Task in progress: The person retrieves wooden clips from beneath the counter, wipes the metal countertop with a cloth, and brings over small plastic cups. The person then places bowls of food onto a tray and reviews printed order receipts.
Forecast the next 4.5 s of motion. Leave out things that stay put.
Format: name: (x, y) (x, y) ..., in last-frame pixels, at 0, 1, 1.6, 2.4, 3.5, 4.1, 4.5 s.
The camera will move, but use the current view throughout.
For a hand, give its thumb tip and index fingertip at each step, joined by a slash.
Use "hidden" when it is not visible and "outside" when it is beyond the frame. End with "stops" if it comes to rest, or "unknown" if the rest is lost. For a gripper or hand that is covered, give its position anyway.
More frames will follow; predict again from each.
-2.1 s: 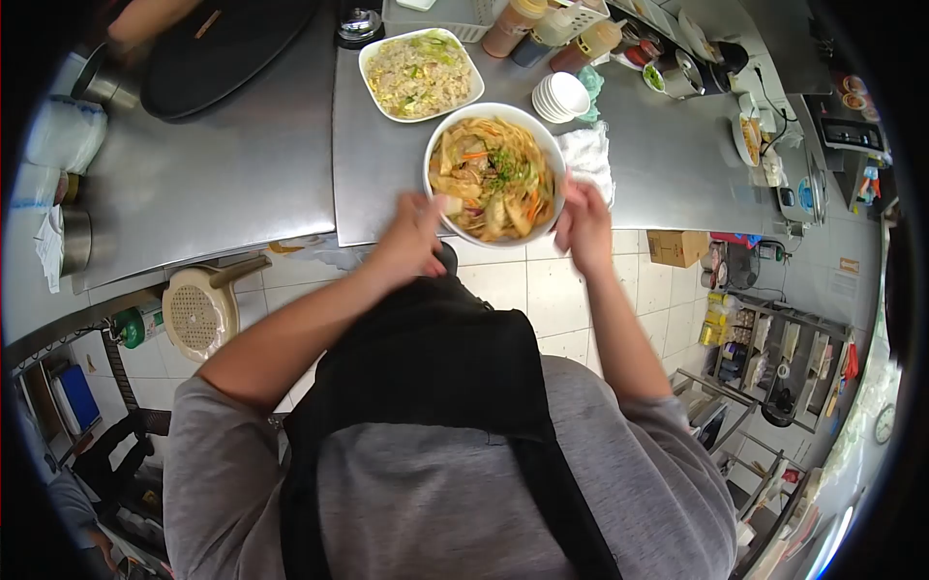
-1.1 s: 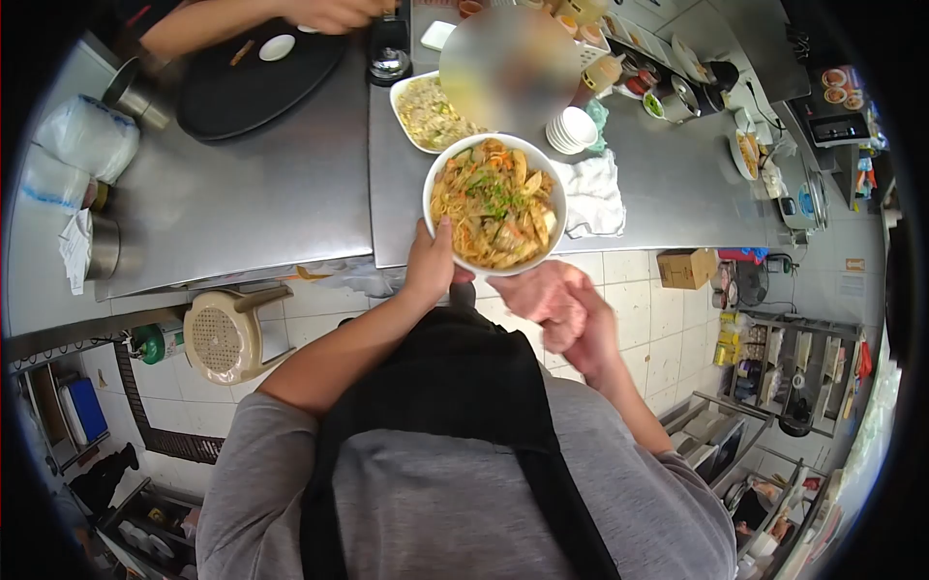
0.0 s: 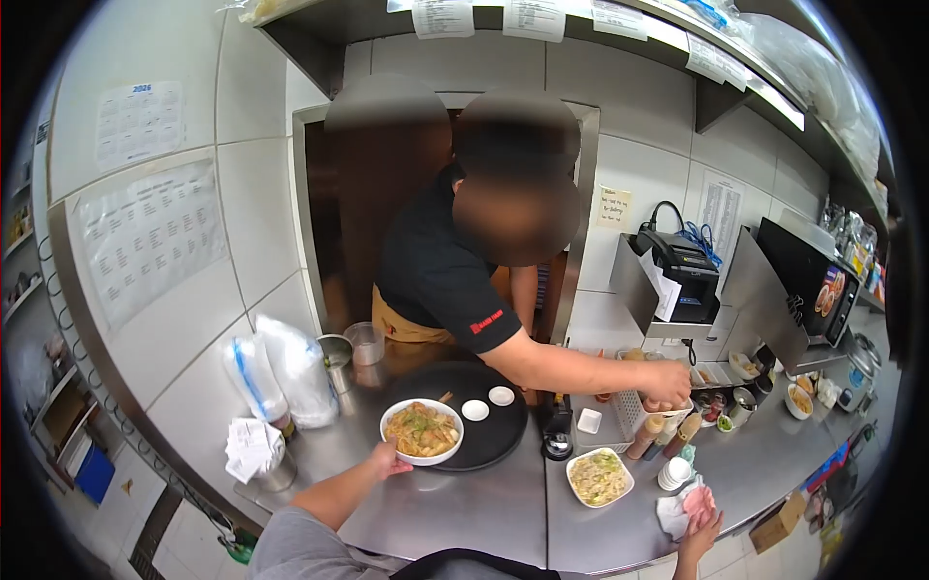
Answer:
gold serving spoon: hidden hidden hidden hidden outside (534, 483) (457, 418)
printed order receipt: (443, 17) hidden (245, 422) (250, 444) stops
left hand: (393, 434)/(406, 450) (482, 58)/(473, 27) (253, 419)/(240, 416) (378, 436)/(370, 438) (401, 431)/(410, 439) (399, 432)/(396, 438) (400, 434)/(396, 438)
right hand: (694, 521)/(711, 512) (589, 559)/(606, 540) (589, 558)/(595, 540) outside outside/(583, 577) (539, 487)/(539, 495) (464, 406)/(482, 401)

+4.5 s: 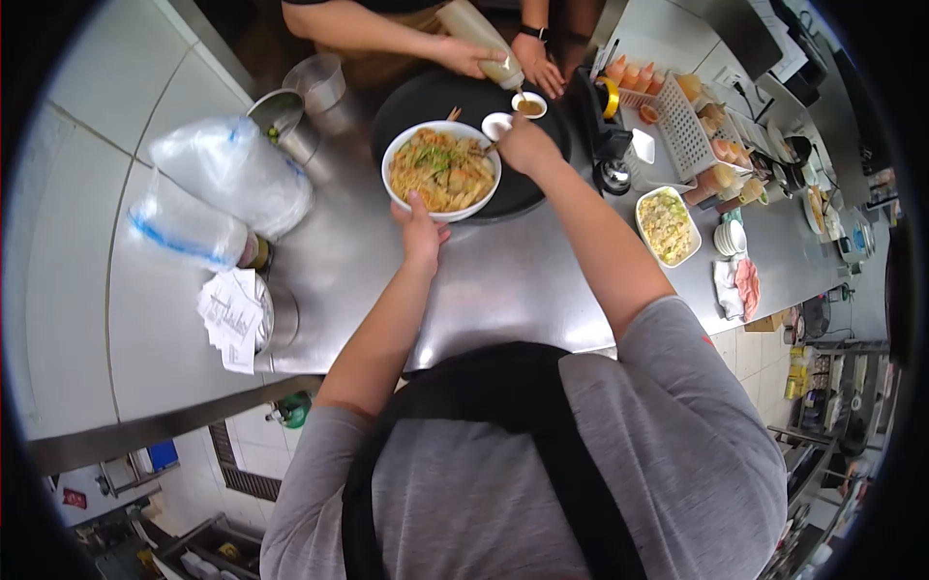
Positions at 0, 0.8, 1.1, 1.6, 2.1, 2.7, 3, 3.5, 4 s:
pink cloth: (746, 286) (746, 286) (745, 287) (704, 296) stops
white cloth: (727, 289) (727, 289) (727, 278) (696, 303) (680, 307) stops
gold serving spoon: (488, 148) (509, 145) stops
left hand: (413, 194)/(405, 199) (448, 208)/(407, 212) (455, 215)/(404, 210) (685, 330)/(687, 315) unknown
right hand: (498, 130)/(518, 119) (696, 269)/(694, 304) (722, 274)/(726, 291) (674, 326)/(680, 331) (672, 322)/(688, 318) (678, 314)/(686, 317) stops

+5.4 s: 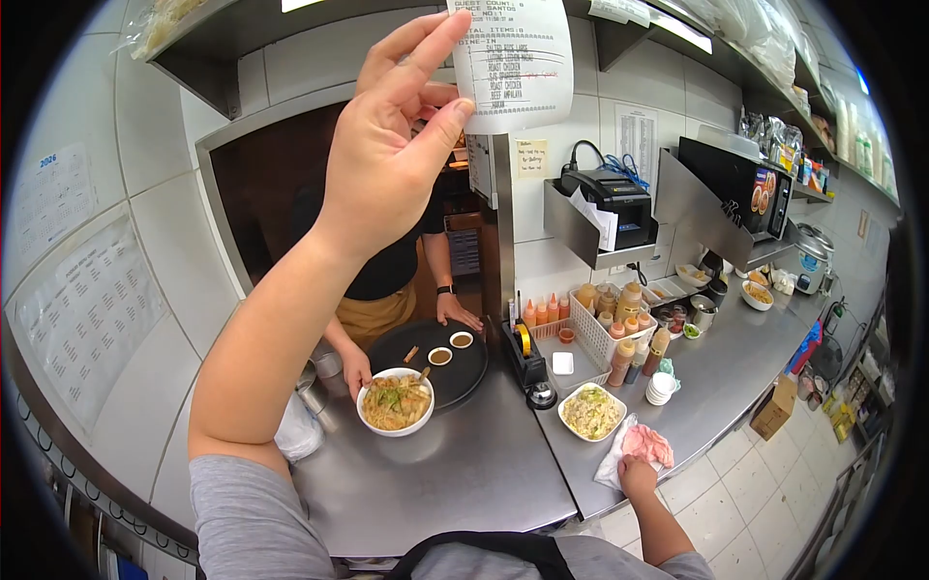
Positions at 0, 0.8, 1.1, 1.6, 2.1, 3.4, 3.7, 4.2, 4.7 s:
printed order receipt with crossed-out lines: (511, 61) (559, 439) (508, 464) (502, 420) stops
printed order receipt: hidden hidden hidden hidden hidden (655, 23) (656, 62) (479, 491) (241, 467)
left hand: (462, 108)/(462, 19) (519, 433)/(551, 419) (494, 453)/(505, 448) (495, 448)/(498, 430) (497, 449)/(496, 423) (500, 450)/(498, 433) (498, 449)/(496, 433) (484, 477)/(471, 471) (242, 465)/(236, 460)
right hand: (621, 464)/(627, 466) (582, 430)/(580, 407) (517, 479)/(522, 460) (615, 460)/(632, 438) (614, 467)/(635, 446) (661, 72)/(667, 62) (650, 96)/(656, 72) (523, 503)/(511, 491) (499, 465)/(500, 439)

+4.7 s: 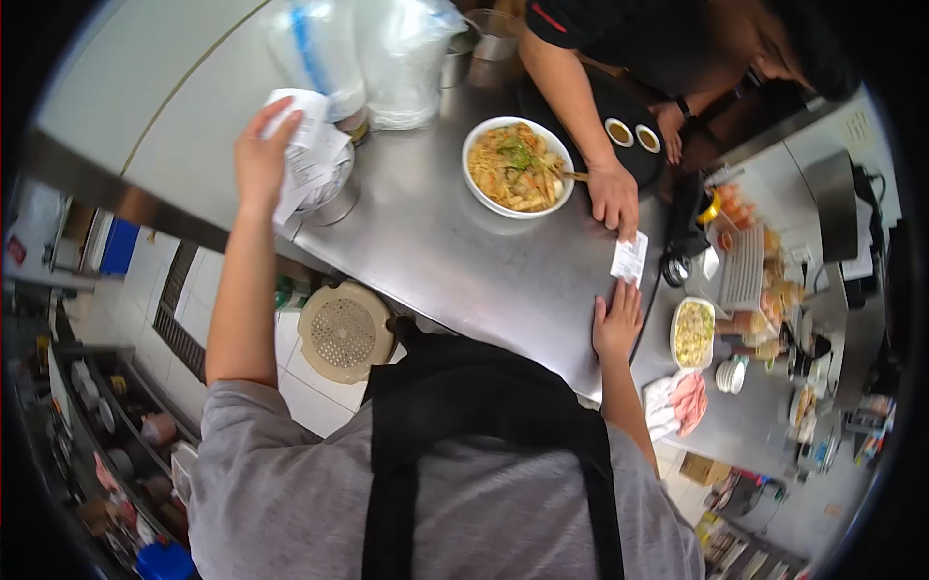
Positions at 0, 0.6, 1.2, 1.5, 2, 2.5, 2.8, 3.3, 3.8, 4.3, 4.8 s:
printed order receipt with crossed-out lines: (629, 257) (629, 257) (629, 255) (629, 255) (629, 255) (629, 254) (629, 255) (630, 254) (629, 251) (630, 251) (620, 282)
printed order receipt: (296, 119) (310, 149) (297, 152) (301, 151) (306, 152) (304, 153) (303, 156) (294, 163) (288, 166) (299, 159) (302, 156)
left hand: (298, 118)/(293, 107) (304, 160)/(298, 144) (277, 157)/(263, 137) (284, 162)/(278, 144) (291, 171)/(285, 153) (291, 173)/(285, 153) (292, 172)/(285, 150) stops
right hand: (600, 301)/(624, 279) (608, 295)/(627, 279) (634, 270)/(636, 251) (630, 272)/(637, 253) (630, 273)/(638, 254) (628, 270)/(640, 252) (623, 269)/(639, 247) (622, 269)/(637, 245) (627, 272)/(635, 249) (625, 272)/(631, 253) (632, 300)/(627, 283)

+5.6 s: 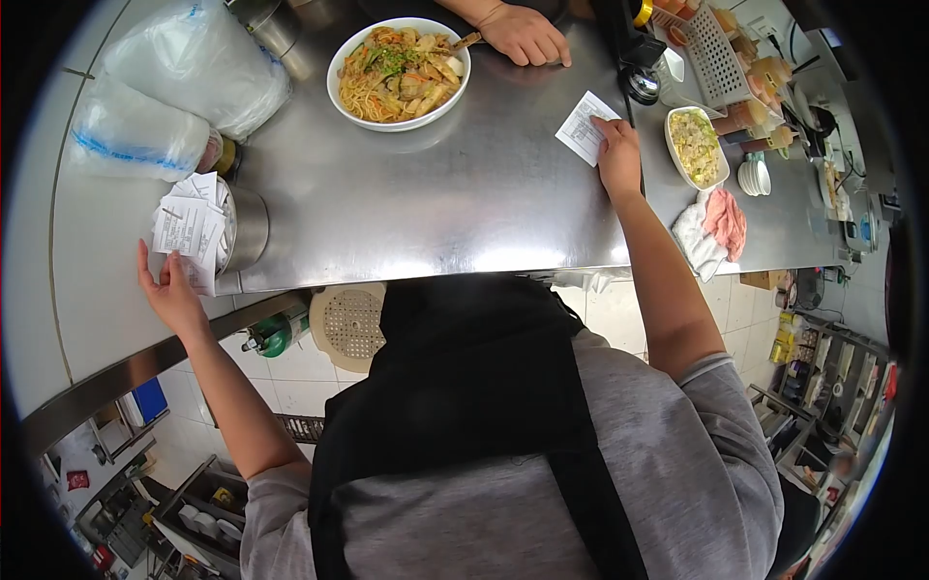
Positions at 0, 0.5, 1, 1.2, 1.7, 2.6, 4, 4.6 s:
printed order receipt with crossed-out lines: (588, 128) (584, 122) (584, 123) (584, 123) (587, 121) (592, 121) (606, 122) (582, 138)
left hand: (174, 253)/(143, 242) (168, 254)/(137, 248) (164, 253)/(136, 241) (172, 260)/(163, 241) (196, 265)/(190, 241) (276, 203)/(252, 180) (590, 132)/(588, 113) (579, 154)/(588, 105)
right hand: (608, 141)/(595, 119) (587, 135)/(589, 117) (589, 134)/(590, 116) (588, 134)/(590, 115) (591, 134)/(599, 114) (601, 146)/(597, 133) (636, 308)/(656, 282) (644, 399)/(647, 391)

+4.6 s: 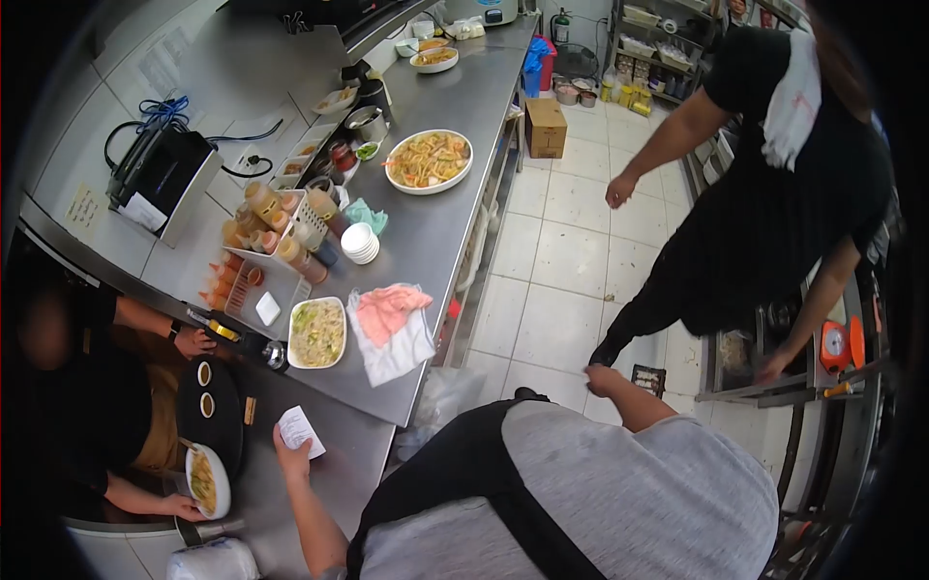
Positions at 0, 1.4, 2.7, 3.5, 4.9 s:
printed order receipt with crossed-out lines: (300, 432) (465, 242) (535, 405) (574, 407) (685, 448)
left hand: (310, 439)/(280, 419) (455, 291)/(443, 206) (483, 442)/(565, 342) (524, 458)/(607, 345) (625, 494)/(716, 397)
right hand: (590, 384)/(587, 374) (616, 446)/(622, 435) (608, 516)/(602, 493) (564, 462)/(556, 433) (626, 491)/(644, 476)

